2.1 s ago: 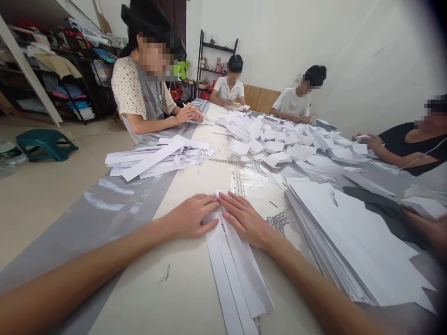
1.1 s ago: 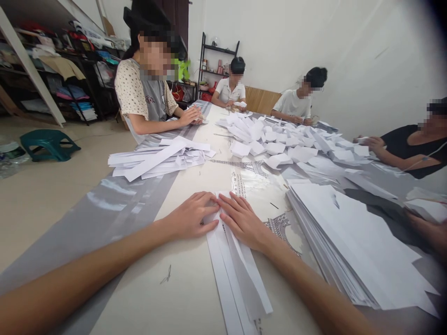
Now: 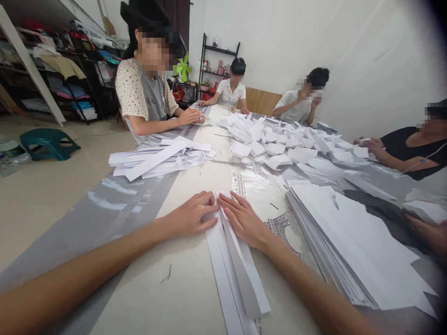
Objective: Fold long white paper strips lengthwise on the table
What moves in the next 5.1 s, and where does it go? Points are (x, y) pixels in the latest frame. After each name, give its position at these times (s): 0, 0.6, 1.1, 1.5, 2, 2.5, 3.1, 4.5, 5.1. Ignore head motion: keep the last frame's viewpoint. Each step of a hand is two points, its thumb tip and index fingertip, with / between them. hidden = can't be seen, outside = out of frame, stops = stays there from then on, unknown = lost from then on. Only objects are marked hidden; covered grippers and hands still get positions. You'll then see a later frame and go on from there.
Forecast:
left hand: (216, 219)/(219, 218) (216, 217)/(219, 218) (214, 216)/(223, 210) (216, 214)/(225, 199) (216, 214)/(222, 203) stops
right hand: (226, 211)/(216, 198) (223, 214)/(216, 199) (223, 212)/(216, 198) (226, 209)/(217, 198) (230, 209)/(220, 200) (229, 214)/(218, 206) (228, 217)/(221, 210) (226, 223)/(217, 212) (226, 223)/(218, 212)

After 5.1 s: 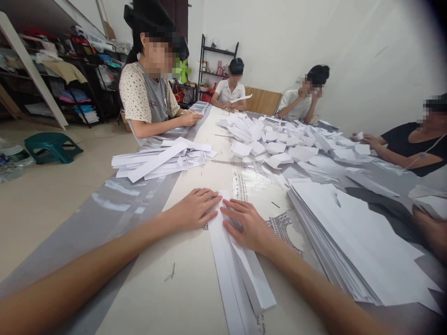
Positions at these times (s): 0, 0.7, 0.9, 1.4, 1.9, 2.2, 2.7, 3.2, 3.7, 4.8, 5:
white paper strip: (244, 246) (244, 245) (244, 245) (246, 242) (245, 243) (246, 243) (246, 243) (245, 242) (246, 243) (237, 234) (236, 234)
right hand: (227, 222)/(219, 212) (226, 221)/(220, 211) (229, 214)/(220, 210) (231, 212)/(220, 209) (232, 217)/(227, 219) (233, 216)/(226, 219) (234, 216)/(224, 217) (235, 217)/(229, 224) (235, 218)/(228, 224) (234, 218)/(223, 219) (234, 217)/(223, 223)

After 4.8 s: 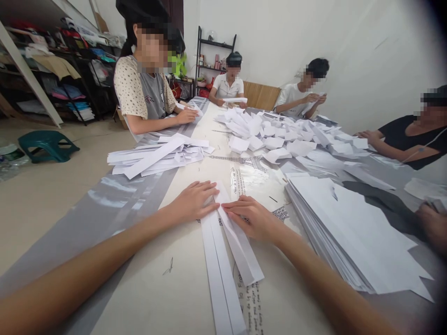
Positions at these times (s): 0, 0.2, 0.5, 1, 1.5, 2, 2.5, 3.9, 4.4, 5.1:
white paper strip: (235, 229) (234, 228) (234, 229) (234, 229) (234, 229) (234, 227) (234, 227) (226, 210) stops
white paper strip with center seam: (219, 268) (220, 269) (217, 269) (215, 270) (216, 270) (212, 271) (209, 272) (212, 268) stops
left hand: (221, 206)/(219, 194) (222, 205)/(220, 194) (219, 208)/(221, 194) (219, 206)/(220, 193) (220, 206)/(220, 193) (221, 212)/(221, 193) (223, 217)/(221, 193) (221, 211)/(215, 190) (221, 210)/(214, 190) (225, 215)/(214, 188)
right hand: (231, 213)/(220, 215) (231, 212)/(220, 218) (231, 212)/(220, 214) (225, 219)/(218, 216) (227, 217)/(224, 225) (228, 216)/(229, 228) (230, 216)/(226, 226) (228, 223)/(245, 232) (231, 223)/(247, 231) (231, 226)/(250, 229)

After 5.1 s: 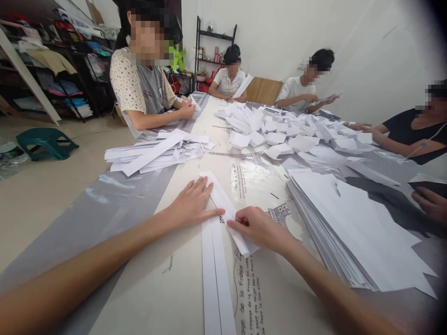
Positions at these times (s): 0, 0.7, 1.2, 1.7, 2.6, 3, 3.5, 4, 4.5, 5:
white paper strip with center seam: (214, 268) (214, 268) (214, 268) (214, 268) (211, 268) (214, 269) (210, 268) (206, 266) stops
left hand: (225, 212)/(214, 185) (225, 212)/(214, 186) (225, 210)/(214, 185) (226, 212)/(215, 185) (226, 213)/(214, 186) (230, 220)/(219, 202) (225, 215)/(216, 200) (221, 214)/(217, 196) stops
right hand: (232, 224)/(251, 226) (234, 221)/(232, 219) (231, 211)/(224, 212) (230, 211)/(225, 215) (233, 217)/(253, 232) (235, 216)/(259, 221) (235, 216)/(229, 219) (232, 227)/(231, 235) (232, 236)/(232, 240) (234, 235)/(242, 246)

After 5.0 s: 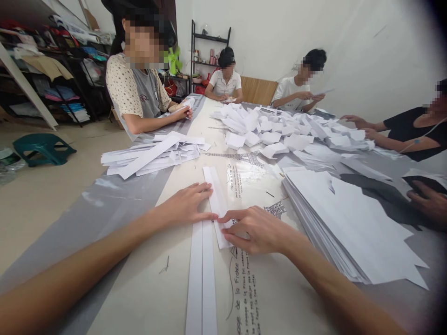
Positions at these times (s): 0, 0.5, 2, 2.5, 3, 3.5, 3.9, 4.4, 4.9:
left hand: (217, 217)/(214, 195) (217, 223)/(215, 194) (221, 226)/(215, 192) stops
right hand: (229, 234)/(238, 245) (234, 242)/(239, 251) (230, 242)/(246, 253) (236, 249)/(227, 243) (234, 238)/(237, 246) (230, 223)/(222, 214) (233, 230)/(233, 234) (231, 235)/(242, 249) (226, 218)/(221, 211)

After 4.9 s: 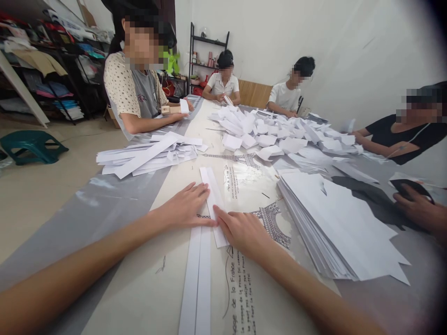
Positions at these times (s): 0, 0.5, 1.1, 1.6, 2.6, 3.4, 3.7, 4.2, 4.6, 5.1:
white paper strip: (215, 202) (215, 201) (215, 203) (215, 204) (216, 205) (209, 207) (207, 206) (212, 206) (213, 206) (211, 203)
left hand: (217, 226)/(212, 195) (216, 221)/(213, 192) (212, 197)/(211, 186) (209, 187)/(207, 177) (213, 192)/(206, 178) (208, 203)/(203, 203) (207, 205)/(193, 205) (210, 202)/(202, 209) (211, 209)/(207, 211) (208, 203)/(203, 207)
right hand: (222, 219)/(217, 211) (220, 214)/(216, 203) (222, 214)/(217, 205) (222, 215)/(216, 206) (224, 222)/(228, 219) (237, 212)/(250, 216) (236, 210)/(245, 220) (248, 209)/(244, 217) (241, 213)/(243, 221) (239, 214)/(245, 225)

